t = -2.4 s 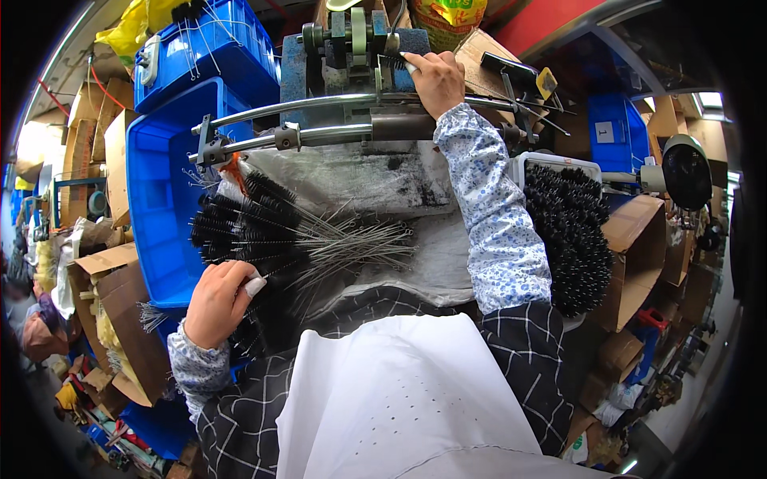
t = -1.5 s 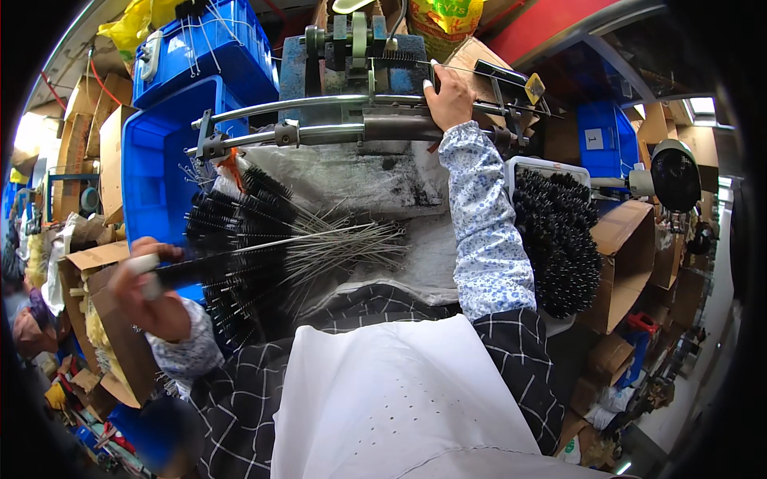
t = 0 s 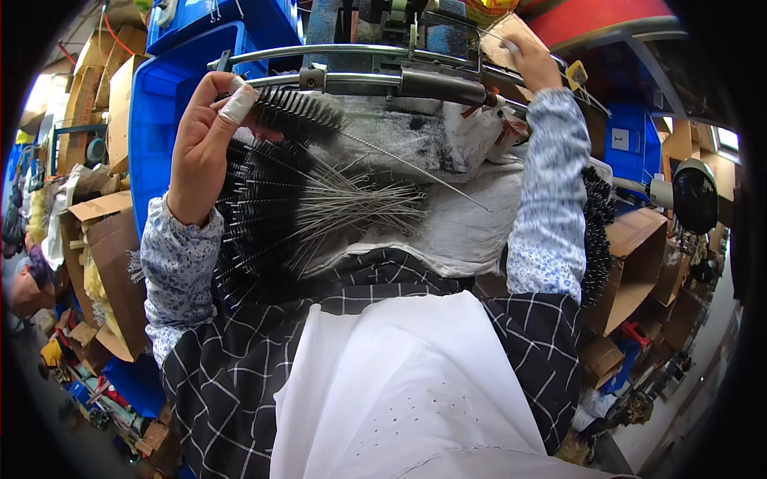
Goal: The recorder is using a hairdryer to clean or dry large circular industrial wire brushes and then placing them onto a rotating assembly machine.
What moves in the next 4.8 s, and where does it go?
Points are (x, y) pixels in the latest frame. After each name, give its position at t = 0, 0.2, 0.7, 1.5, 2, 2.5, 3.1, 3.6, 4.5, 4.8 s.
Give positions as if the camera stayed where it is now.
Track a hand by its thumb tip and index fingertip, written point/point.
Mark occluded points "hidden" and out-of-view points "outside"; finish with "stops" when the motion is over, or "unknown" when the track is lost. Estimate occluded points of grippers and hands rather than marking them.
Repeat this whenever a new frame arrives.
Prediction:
black wire-handled bottle brush: (461, 23) (439, 124) (430, 145) stops
black wire-handled bottle brush: (306, 116) (342, 119) (438, 32) (447, 22) (417, 19) (375, 12) (449, 19) (441, 59) (417, 165) (417, 165)
black wire-handled bottle brush: hidden hidden hidden (285, 151) (92, 150) (127, 149) (283, 87) (368, 111) (438, 27) (438, 23)
black wire-handled bottle brush: hidden hidden hidden hidden hidden hidden hidden hidden (221, 149) (147, 138)
sliding metal carriage with sleeve: (441, 86) (433, 86) (433, 86) (433, 86) (407, 83) (360, 80) (447, 85) (435, 87) stops
left hand: (240, 92)/(248, 85) (300, 93)/(305, 94) (244, 162)/(239, 158) (257, 136)/(254, 136) (46, 169)/(48, 146) (67, 160)/(70, 139) (218, 62)/(233, 50) (318, 99)/(317, 92) (167, 137)/(170, 131) (75, 153)/(81, 135)
right hand: (510, 45)/(508, 41) (491, 128)/(480, 109) (452, 40)/(455, 29) (457, 30)/(443, 13) (445, 40)/(453, 22) (409, 32)/(415, 18) (496, 34)/(494, 30) (398, 114)/(391, 108) (453, 39)/(444, 24) (448, 33)/(450, 11)

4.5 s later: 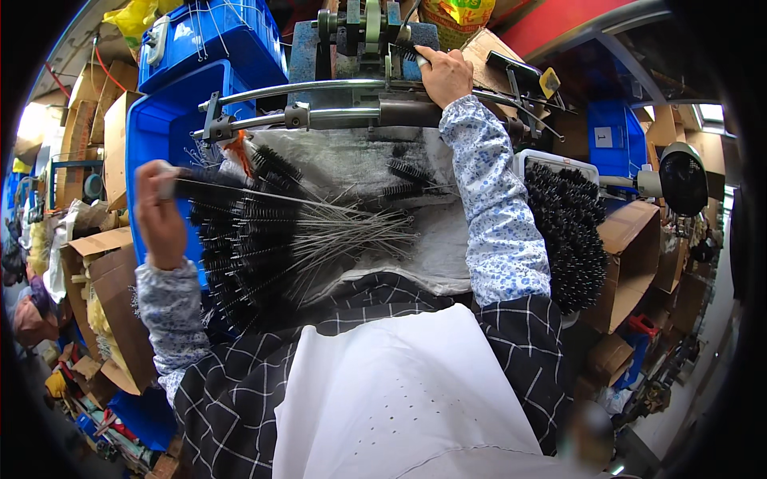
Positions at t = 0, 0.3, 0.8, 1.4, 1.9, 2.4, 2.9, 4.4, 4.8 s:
black wire-handled bottle brush: (411, 54) (411, 49) (393, 46) (372, 44) (425, 43) hidden hidden hidden hidden
black wire-handled bottle brush: (216, 188) (146, 179) (167, 188) (192, 182) (261, 137) (352, 130) (410, 54) (368, 44) (422, 43)
black wire-handled bottle brush: hidden hidden hidden hidden hidden hidden (269, 223) (186, 169) (225, 139)
sliding metal carriage with sleeve: (412, 114) (412, 114) (392, 113) (371, 113) (433, 110) (418, 114) (418, 114) (362, 113) (425, 110)
left hand: (165, 178)/(168, 173) (80, 191)/(84, 174) (96, 188)/(101, 168) (114, 176)/(120, 157) (205, 108)/(216, 105) (293, 148)/(288, 146) (240, 224)/(233, 222) (121, 166)/(124, 151) (167, 122)/(177, 110)
right hand: (427, 64)/(417, 50) (422, 58)/(421, 36) (424, 65)/(430, 47) (404, 63)/(409, 48) (477, 59)/(476, 54) (377, 121)/(373, 121) (424, 61)/(419, 50) (399, 62)/(403, 50) (459, 51)/(462, 45)

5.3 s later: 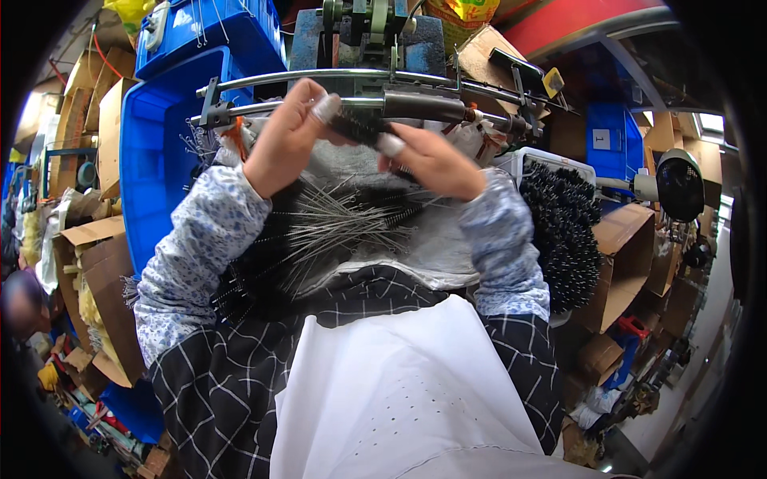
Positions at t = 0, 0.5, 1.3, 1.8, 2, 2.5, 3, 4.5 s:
black wire-handled bottle brush: (360, 127) (418, 46) (412, 40) (361, 33) (373, 36) (431, 39) hidden hidden
black wire-handled bottle brush: hidden (277, 179) (128, 129) (124, 153) (161, 135) (267, 100) (347, 118) (394, 37)
sliding metal carriage with sleeve: (424, 107) (424, 107) (409, 107) (353, 102) (364, 104) (434, 105) (431, 107) (390, 103)
left hand: (326, 99)/(327, 106) (262, 166)/(256, 163) (85, 124)/(88, 111) (74, 151)/(76, 131) (99, 125)/(105, 108) (225, 64)/(233, 70) (305, 111)/(307, 116) (62, 153)/(54, 141)
right hand: (393, 143)/(382, 137) (431, 58)/(428, 45) (439, 62)/(448, 45) (398, 51)/(401, 39) (404, 57)/(411, 42) (482, 52)/(482, 50) (379, 121)/(378, 112) (423, 58)/(430, 42)

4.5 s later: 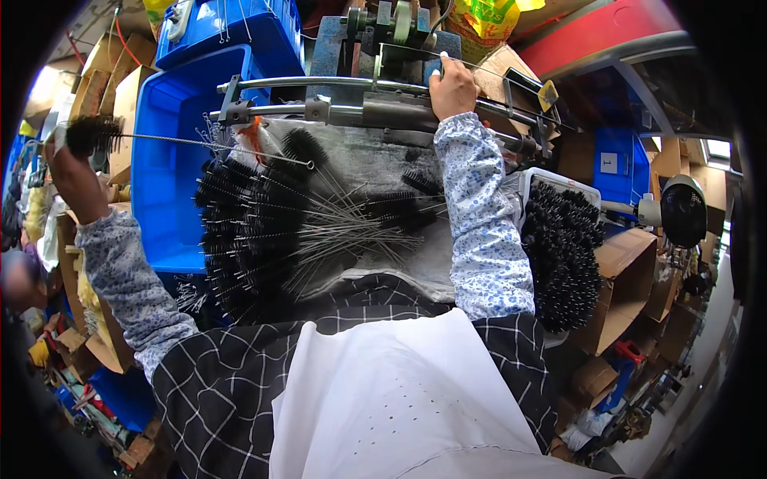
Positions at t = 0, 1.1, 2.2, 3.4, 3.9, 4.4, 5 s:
black wire-handled bottle brush: (410, 50) (454, 72) hidden hidden hidden hidden hidden
black wire-handled bottle brush: (99, 135) (306, 93) (430, 58) (386, 46) (445, 53) hidden hidden
black wire-handled bottle brush: hidden hidden (302, 154) (180, 102) (255, 86) (376, 129) (435, 61)
sliding metal carriage with sleeve: (401, 115) (441, 122) (431, 121) (371, 114) (445, 117) (436, 122) (436, 122)
left hand: (76, 136)/(69, 124) (267, 65)/(279, 66) (282, 141)/(279, 144) (125, 84)/(133, 69) (216, 49)/(233, 51) (353, 107)/(351, 109) (264, 184)/(257, 177)
right hand: (437, 73)/(444, 57) (503, 93)/(500, 87) (455, 69)/(439, 53) (416, 68)/(421, 54) (489, 65)/(493, 58) (386, 141)/(378, 131) (447, 73)/(448, 61)

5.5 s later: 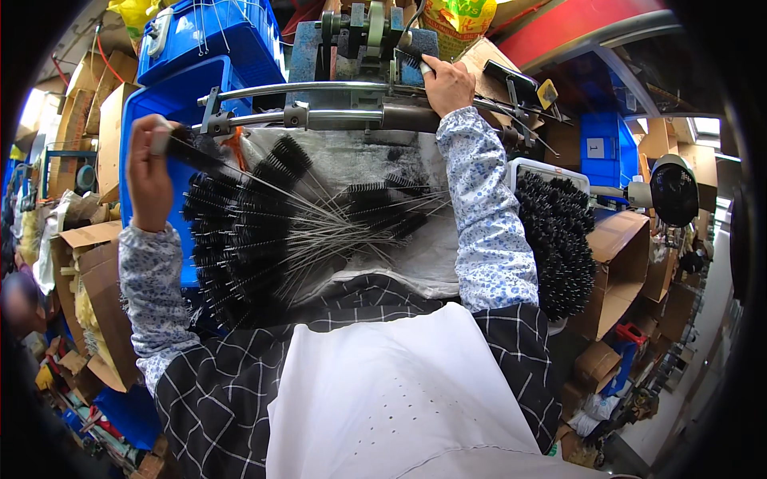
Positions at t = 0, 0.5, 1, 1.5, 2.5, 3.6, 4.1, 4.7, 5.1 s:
black wire-handled bottle brush: (413, 59) (416, 52) (397, 49) (356, 46) (434, 53) hidden hidden hidden hidden
black wire-handled bottle brush: (198, 148) (182, 138) (158, 138) (154, 138) (259, 112) (410, 58) (417, 52) (373, 47) (385, 48)
black wire-handled bottle brush: hidden hidden hidden hidden hidden (245, 213) (100, 189) (119, 179) (166, 151)
sliding metal carriage with sleeve: (415, 117) (415, 117) (392, 116) (348, 115) (437, 117) (414, 118) (416, 116) (368, 113) (382, 114)
left hand: (159, 131)/(166, 124) (127, 122)/(136, 105) (101, 133)/(108, 113) (102, 132)/(106, 114) (222, 85)/(229, 84) (214, 203)/(215, 201) (57, 196)/(56, 175) (69, 187)/(66, 167) (109, 154)/(110, 128)
right hand: (426, 69)/(424, 57) (435, 65)/(434, 45) (423, 71)/(431, 53) (386, 63)/(392, 48) (484, 64)/(485, 58) (423, 65)/(420, 55) (444, 78)/(457, 57) (401, 68)/(409, 50) (413, 71)/(421, 53)

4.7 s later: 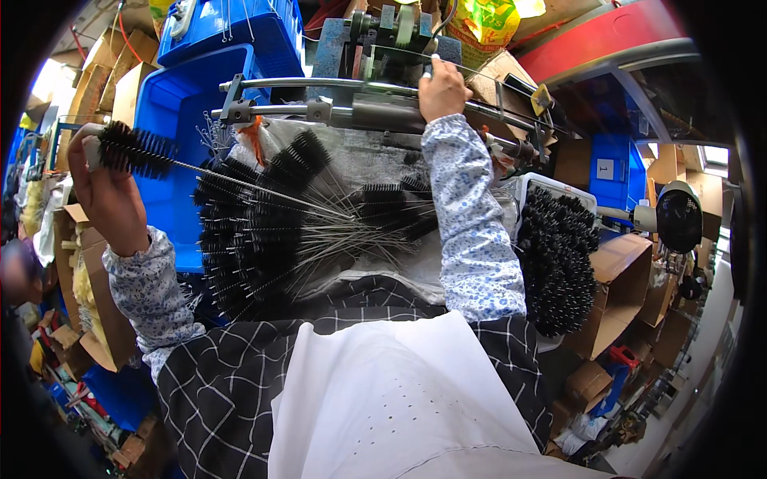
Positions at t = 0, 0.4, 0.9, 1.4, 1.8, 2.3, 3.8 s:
black wire-handled bottle brush: (401, 53) (413, 55) (451, 65) hidden hidden hidden hidden
black wire-handled bottle brush: (141, 152) (194, 131) (295, 118) (435, 78) (440, 68) (439, 67) (427, 60)
black wire-handled bottle brush: hidden hidden hidden hidden (277, 209) (240, 167) (194, 144)
sliding metal carriage with sleeve: (391, 116) (404, 119) (444, 124) (434, 126) (434, 126) (434, 126) (419, 123)
left hand: (89, 154)/(88, 133) (136, 126)/(140, 100) (254, 89)/(266, 84) (278, 154)/(272, 138) (254, 206)/(247, 198) (195, 149)/(199, 141) (131, 133)/(140, 115)
right hand: (427, 76)/(436, 60) (438, 80)/(448, 64) (501, 84)/(499, 82) (443, 96)/(445, 86) (450, 78)/(450, 66) (452, 79)/(447, 67) (452, 82)/(460, 67)

